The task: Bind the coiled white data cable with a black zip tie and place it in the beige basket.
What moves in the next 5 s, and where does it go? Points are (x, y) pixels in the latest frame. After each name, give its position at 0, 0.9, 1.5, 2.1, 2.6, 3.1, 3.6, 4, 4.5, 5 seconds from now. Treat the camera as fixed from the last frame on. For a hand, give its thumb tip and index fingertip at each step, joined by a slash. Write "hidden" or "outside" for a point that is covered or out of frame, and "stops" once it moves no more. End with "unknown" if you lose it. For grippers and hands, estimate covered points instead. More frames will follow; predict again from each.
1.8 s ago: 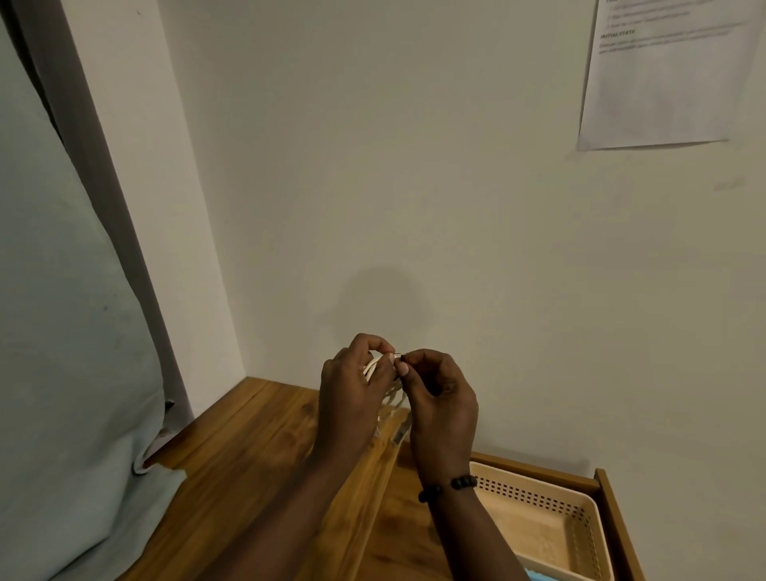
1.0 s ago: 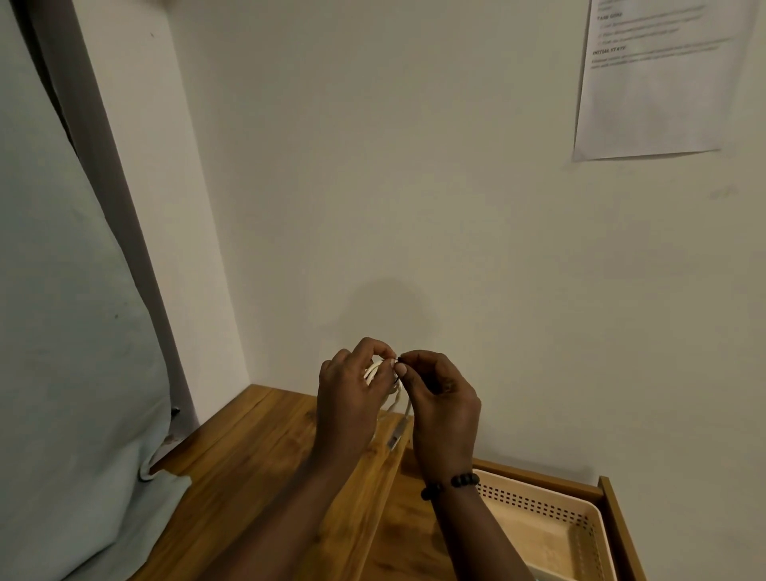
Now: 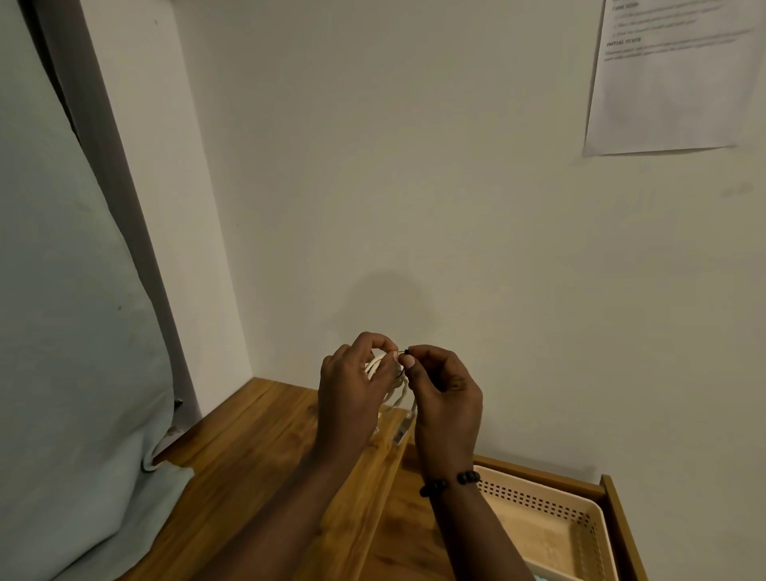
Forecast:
coiled white data cable: (390, 387) (388, 390) (391, 398) (405, 411) (403, 409) (408, 423) (413, 435) (409, 426) (418, 429) (419, 426)
black zip tie: (405, 352) (400, 355) (401, 365) (409, 368) (414, 364) (419, 386) (423, 403) (419, 392) (430, 399) (428, 398)
left hand: (397, 355)/(388, 343) (393, 359)/(386, 348) (397, 362)/(396, 356) (410, 368)/(412, 359) (412, 370)/(411, 354) (418, 379)/(421, 372) (430, 421)/(430, 392) (427, 413)/(421, 383) (426, 420)/(436, 378) (417, 412)/(427, 387)
right hand: (410, 360)/(411, 350) (405, 364)/(405, 352) (407, 363)/(403, 359) (427, 367)/(410, 359) (431, 375)/(408, 356) (433, 380)/(418, 368) (425, 371)/(418, 383) (432, 365)/(424, 372) (438, 383)/(425, 381) (423, 387)/(412, 390)

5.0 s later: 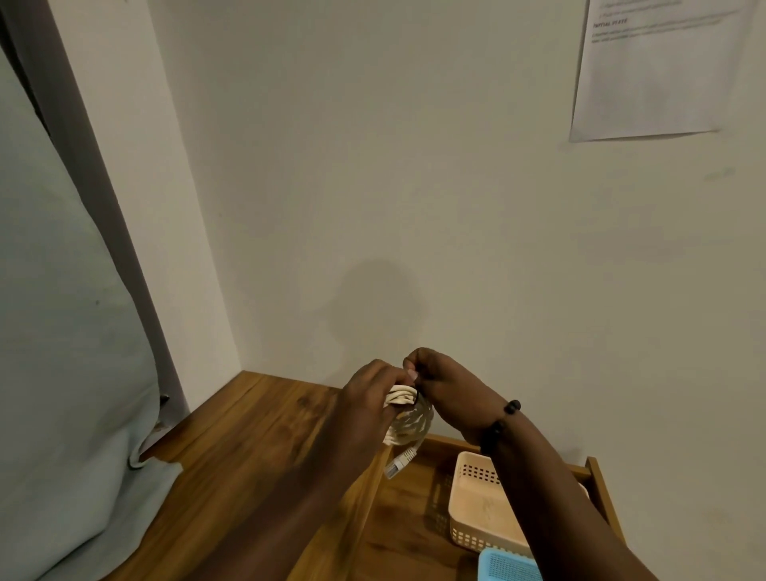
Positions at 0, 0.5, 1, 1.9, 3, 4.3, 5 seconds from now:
coiled white data cable: (407, 416) (400, 408) (399, 416) (412, 413) (419, 407) (400, 429) (414, 437)
black zip tie: (416, 387) (401, 382) (403, 392) (416, 384) (423, 381) (408, 405) (420, 413)
left hand: (405, 401)/(415, 377) (406, 393)/(399, 389) (406, 399)/(398, 397) (421, 398)/(423, 398) (416, 379)/(430, 380) (406, 403)/(407, 386) (413, 420)/(428, 397)
right hand: (411, 377)/(400, 380) (412, 377)/(411, 374) (402, 400)/(402, 378) (423, 383)/(423, 366) (416, 401)/(427, 392) (415, 410)/(413, 407) (427, 410)/(419, 421)

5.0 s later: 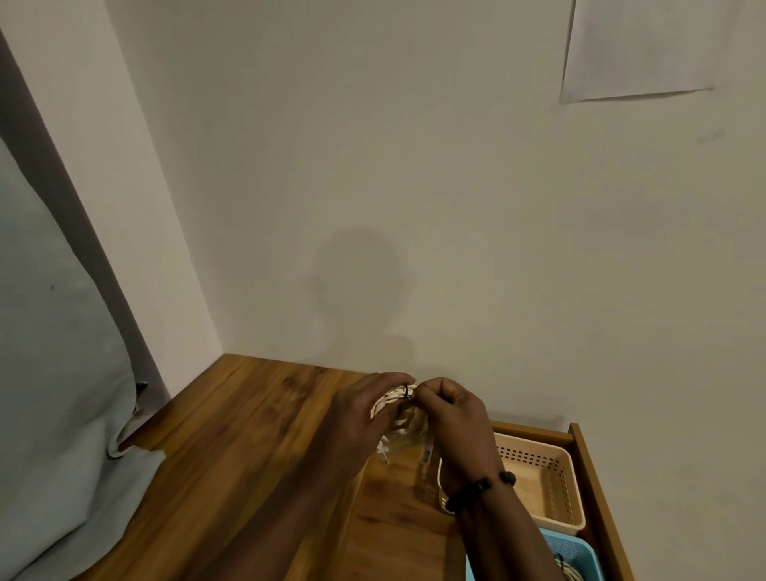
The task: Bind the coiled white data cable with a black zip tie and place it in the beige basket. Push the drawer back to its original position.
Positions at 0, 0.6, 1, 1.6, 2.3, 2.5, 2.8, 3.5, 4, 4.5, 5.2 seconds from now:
coiled white data cable: (401, 417) (405, 427) (404, 424) (409, 424) (417, 429) (456, 445) (520, 456) (537, 468) (537, 477) (526, 481) (526, 481)
black zip tie: (407, 392) (418, 394) (409, 389) (414, 389) (419, 402) (446, 419) (515, 433) (527, 448) (535, 457) (533, 471) (533, 471)
left hand: (400, 399)/(415, 375) (412, 407)/(416, 387) (401, 395)/(410, 377) (413, 398)/(413, 375) (418, 405)/(421, 392) (447, 420)/(443, 416) (518, 434)/(515, 433) (539, 455)/(526, 461) (517, 451)/(510, 453) (490, 522)/(480, 509) outside
right hand: (414, 389)/(406, 400) (434, 377)/(427, 389) (421, 373)/(414, 375) (417, 364)/(415, 370) (438, 400)/(432, 406) (463, 449)/(482, 418) (528, 486)/(527, 471) (544, 516)/(543, 484) (558, 495)/(556, 465) (534, 576)/(526, 554) outside

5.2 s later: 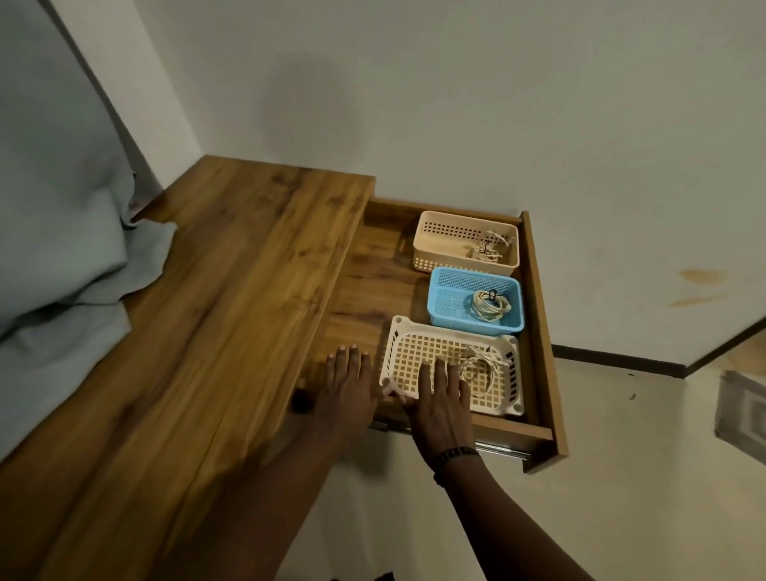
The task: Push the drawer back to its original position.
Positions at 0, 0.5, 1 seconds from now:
wooden drawer: (431, 321) (431, 321) (419, 308)
left hand: (388, 384)/(365, 351) (346, 408)/(318, 359) (282, 400)/(287, 366)
right hand: (406, 395)/(429, 380) (502, 426)/(551, 428) (453, 410)/(514, 416)

